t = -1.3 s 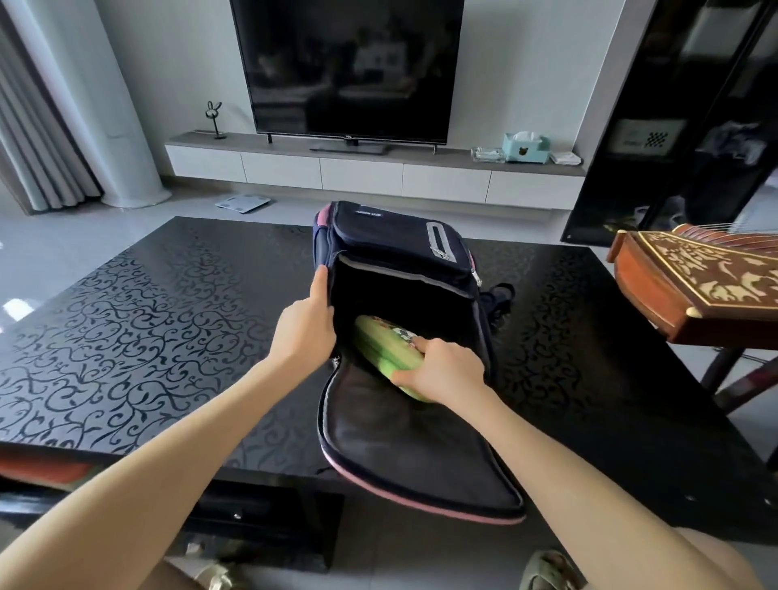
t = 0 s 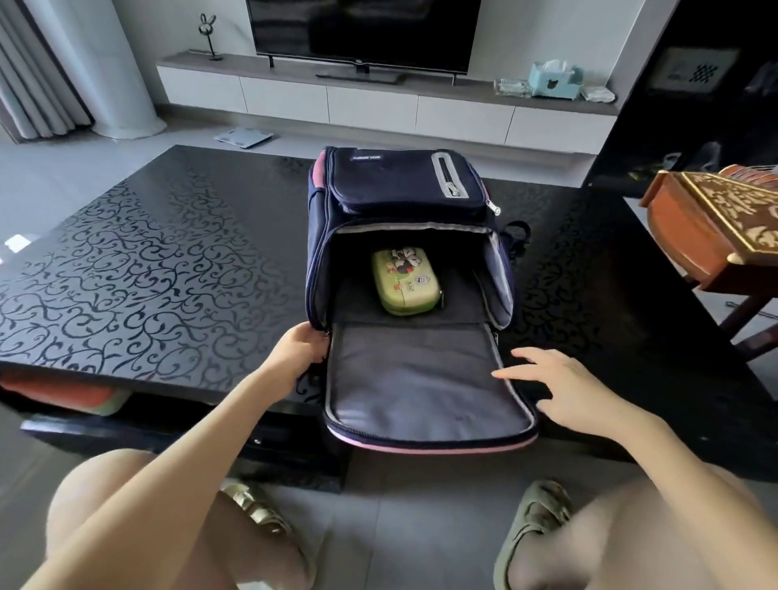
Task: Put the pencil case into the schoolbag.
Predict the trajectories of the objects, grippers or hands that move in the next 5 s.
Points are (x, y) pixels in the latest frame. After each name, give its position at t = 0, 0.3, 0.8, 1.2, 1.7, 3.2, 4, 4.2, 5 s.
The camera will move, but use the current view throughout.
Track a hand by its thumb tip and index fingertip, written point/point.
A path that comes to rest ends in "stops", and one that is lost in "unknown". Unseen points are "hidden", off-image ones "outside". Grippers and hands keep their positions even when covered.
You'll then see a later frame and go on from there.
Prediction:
navy and pink schoolbag: (411, 262) (404, 254) (399, 237) (398, 232) (400, 237) (398, 270) (429, 258) (450, 248) (583, 200)
left hand: (331, 353)/(338, 337) (317, 340)/(317, 356) (320, 324)/(320, 338) (318, 292)/(309, 316) (329, 316)/(307, 245) (329, 292)/(332, 268) (367, 262)/(367, 210) (366, 266)/(366, 190) (510, 227)/(523, 183)
right hand: (547, 397)/(491, 372) (498, 333)/(492, 329) (343, 327)/(327, 276) (311, 292)/(331, 293) (310, 286)/(323, 295) (531, 357)/(532, 373) (451, 349)/(487, 338) (513, 300)/(536, 298) (721, 198)/(723, 184)

